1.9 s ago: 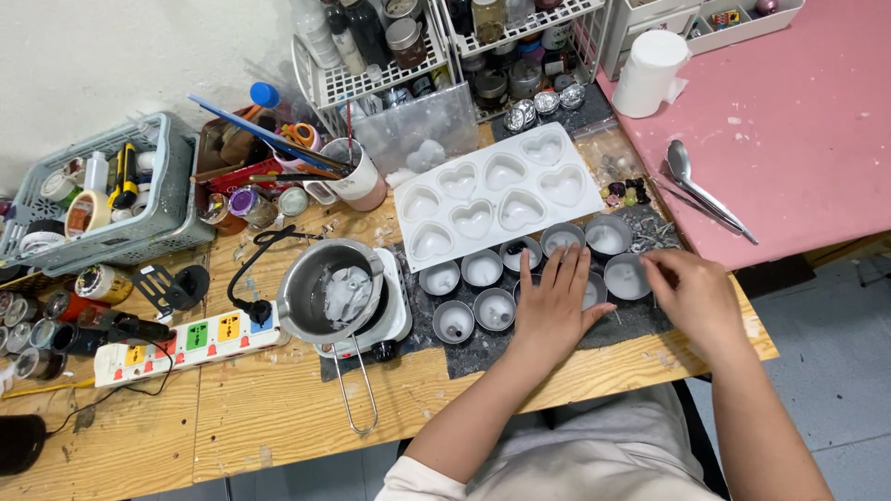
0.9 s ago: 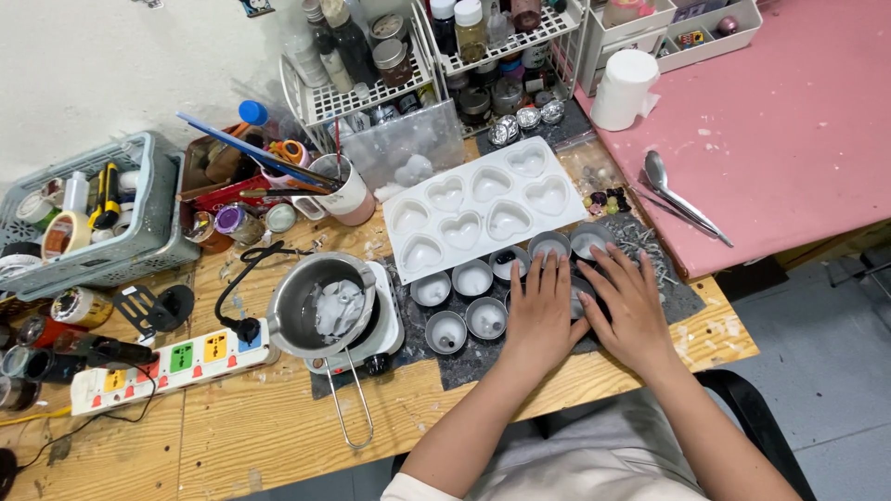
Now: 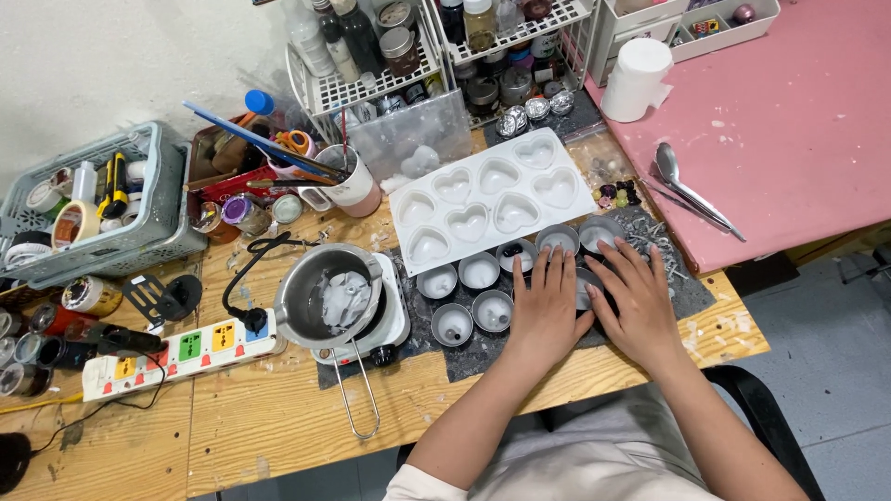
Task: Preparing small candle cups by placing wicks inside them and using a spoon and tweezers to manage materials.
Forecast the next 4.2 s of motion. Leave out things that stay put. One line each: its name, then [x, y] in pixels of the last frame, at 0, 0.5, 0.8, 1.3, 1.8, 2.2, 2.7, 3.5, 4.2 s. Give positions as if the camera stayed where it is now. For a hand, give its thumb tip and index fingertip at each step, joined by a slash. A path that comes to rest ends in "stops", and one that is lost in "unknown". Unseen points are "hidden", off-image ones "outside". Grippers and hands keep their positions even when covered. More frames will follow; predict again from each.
left hand: [589, 315]/[566, 253] [579, 330]/[543, 273] [537, 347]/[493, 300] [526, 351]/[492, 307] [526, 355]/[486, 309] [510, 323]/[470, 285] [494, 301]/[473, 257] [481, 301]/[461, 256] [485, 317]/[458, 268]
right hand: [590, 290]/[589, 259] [589, 291]/[586, 261] [586, 292]/[584, 264] [536, 326]/[509, 297] [547, 325]/[512, 297] [526, 308]/[504, 280] [502, 279]/[493, 257] [480, 293]/[485, 251] [482, 294]/[477, 283]

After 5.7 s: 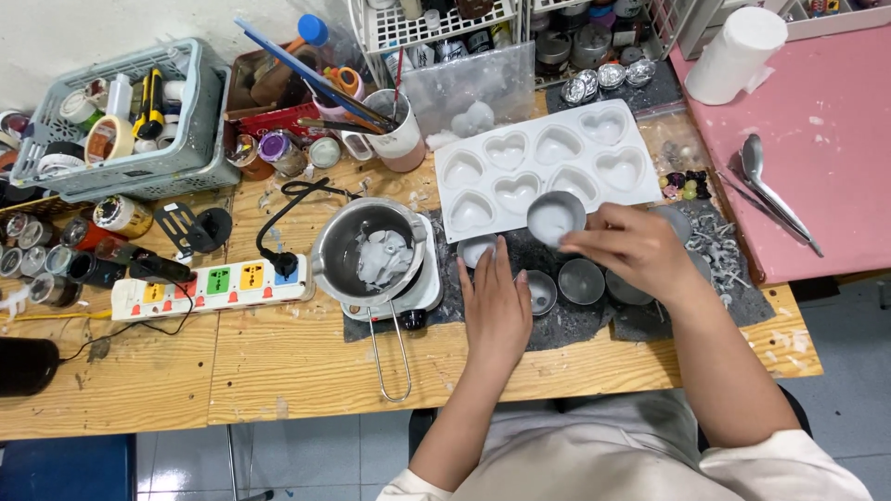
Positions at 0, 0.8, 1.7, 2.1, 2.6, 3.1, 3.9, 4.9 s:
small metal candle cup: [555, 218] [536, 236] [568, 210] [573, 223] [575, 229] [578, 233] [567, 238] [564, 240]
metal spoon: [770, 193] [770, 193] [754, 173] [749, 178] [750, 175] [780, 146] [636, 259] [586, 232]
left hand: [524, 274]/[498, 241] [518, 230]/[513, 230] [536, 197]/[553, 184] [543, 211]/[565, 204] [543, 216]/[571, 210] [542, 221]/[575, 205] [532, 218]/[569, 214] [535, 225]/[568, 218]
right hand: [577, 252]/[568, 235] [573, 264]/[577, 252] [755, 188]/[778, 183] [750, 191]/[771, 180] [751, 188]/[757, 191] [787, 165]/[791, 170] [643, 263]/[618, 218] [628, 253]/[624, 242]

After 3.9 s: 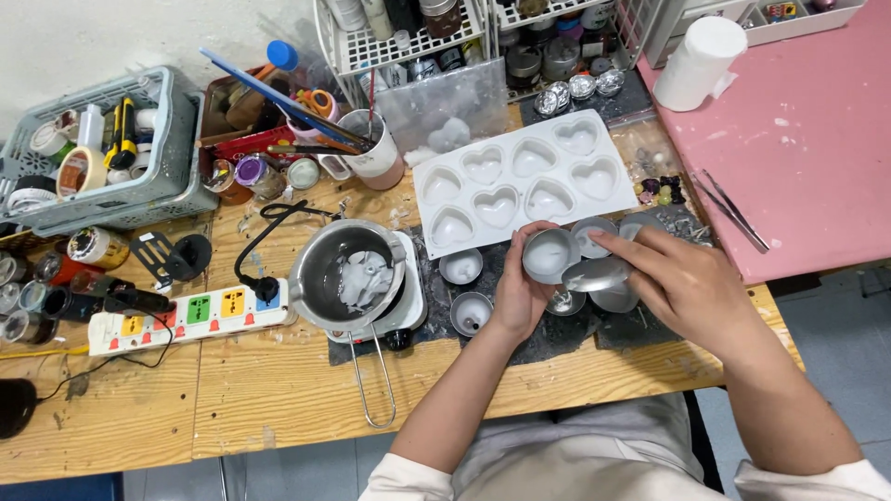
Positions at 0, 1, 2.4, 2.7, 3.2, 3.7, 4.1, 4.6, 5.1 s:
metal spoon: [617, 273] [565, 248] [551, 274] [552, 275] [566, 267] [571, 269] [569, 276] [574, 254] [462, 265]
left hand: [515, 233]/[552, 227] [518, 240]/[550, 231] [529, 240]/[564, 249] [526, 235]/[560, 251] [524, 246]/[555, 242] [514, 250]/[550, 238] [506, 238]/[549, 235] [493, 228]/[539, 228] [511, 228]/[542, 222]
right hand: [625, 276]/[598, 232] [610, 265]/[606, 254] [588, 287]/[589, 281] [586, 281]/[584, 270] [570, 276]/[576, 277] [559, 274]/[592, 301] [565, 274]/[596, 303] [570, 252]/[594, 280] [489, 266]/[500, 233]

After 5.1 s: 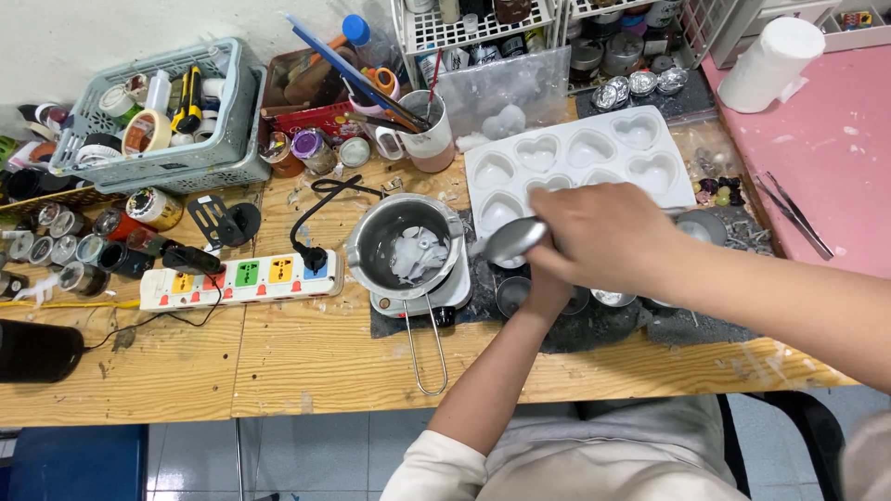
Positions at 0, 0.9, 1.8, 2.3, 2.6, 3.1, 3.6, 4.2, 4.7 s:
small metal candle cup: [571, 241] [572, 236] [594, 256] [592, 268] [594, 272] [597, 265] [590, 260] [559, 227] hidden
metal spoon: [522, 238] [538, 213] [605, 255] [604, 265] [614, 271] [605, 260] [595, 272] [601, 232] [455, 217]
left hand: [549, 219]/[580, 216] [538, 220]/[580, 220] [566, 225]/[600, 235] [569, 247]/[599, 243] [584, 263]/[597, 242] [579, 227]/[614, 244] [581, 227]/[594, 258] [525, 204]/[568, 209] [554, 219]/[563, 214]
right hand: [535, 248]/[548, 217] [564, 219]/[566, 197] [649, 267]/[655, 266] [634, 287]/[627, 277] [628, 287]/[629, 284] [640, 281]/[633, 272] [638, 282]/[635, 272] [594, 230]/[618, 268] [452, 228]/[501, 219]

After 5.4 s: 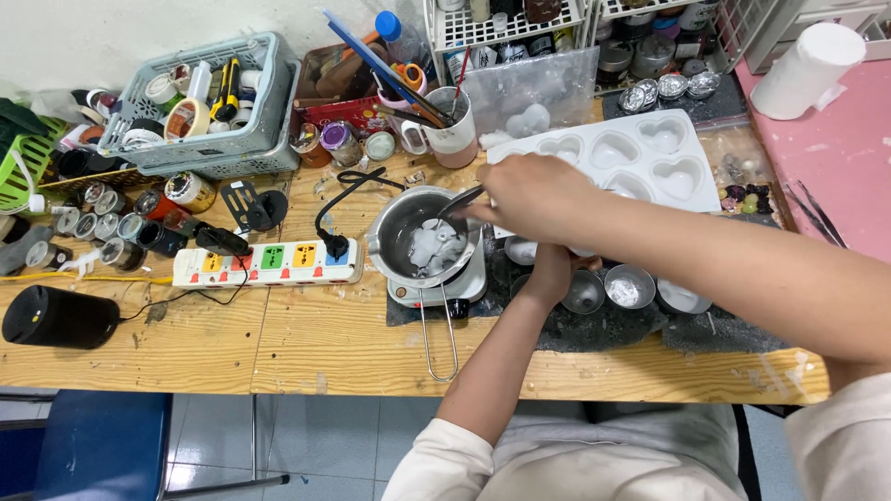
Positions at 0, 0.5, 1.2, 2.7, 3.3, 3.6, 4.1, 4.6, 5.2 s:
small metal candle cup: hidden [587, 230] [591, 237] [568, 225] [572, 243] [574, 252] [588, 233] [596, 239] [597, 254]
metal spoon: [464, 202] [614, 223] [600, 230] [611, 236] [437, 218] [468, 189] [598, 229] [605, 233] [606, 244]
left hand: [564, 212]/[594, 224] [557, 203]/[603, 209] [557, 205]/[602, 228] [532, 205]/[577, 210] [567, 227]/[582, 233] [540, 211]/[592, 224] [556, 203]/[600, 226] [574, 211]/[601, 253] [577, 228]/[607, 239]
right hand: [466, 218]/[501, 192] [672, 226]/[670, 211] [649, 237]/[655, 235] [600, 241]/[618, 273] [441, 233]/[475, 216] [510, 188]/[506, 174] [654, 234]/[638, 217] [659, 239]/[661, 228] [639, 260]/[638, 255]

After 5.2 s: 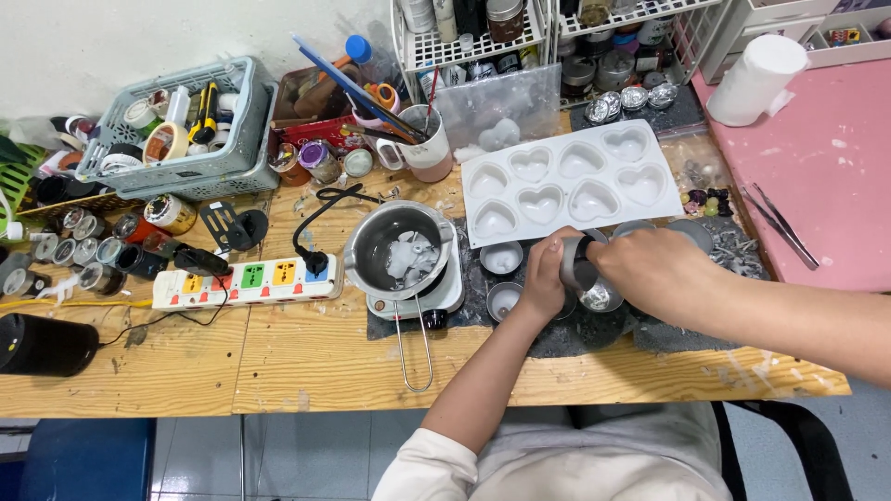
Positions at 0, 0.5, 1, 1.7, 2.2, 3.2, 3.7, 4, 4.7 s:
small metal candle cup: [578, 263] [577, 267] [558, 250] [562, 248] [564, 247] [567, 245] [578, 252] [574, 246] [572, 244]
metal spoon: [585, 253] [599, 268] [604, 265] [440, 223] [531, 203] [568, 229] [576, 237] stops
left hand: [556, 239]/[586, 248] [562, 260]/[583, 245] [521, 234]/[562, 229] [544, 231]/[567, 245] [529, 223]/[578, 236] [541, 219]/[576, 224] [555, 220]/[591, 228] [545, 215]/[588, 236] [547, 212]/[582, 242]
right hand: [617, 267]/[616, 263] [591, 281]/[603, 288] [588, 264]/[605, 298] [436, 252]/[484, 216] [569, 205]/[553, 184] [614, 229]/[612, 221] [620, 237]/[608, 220] [630, 238]/[624, 220] [624, 230]/[622, 222]

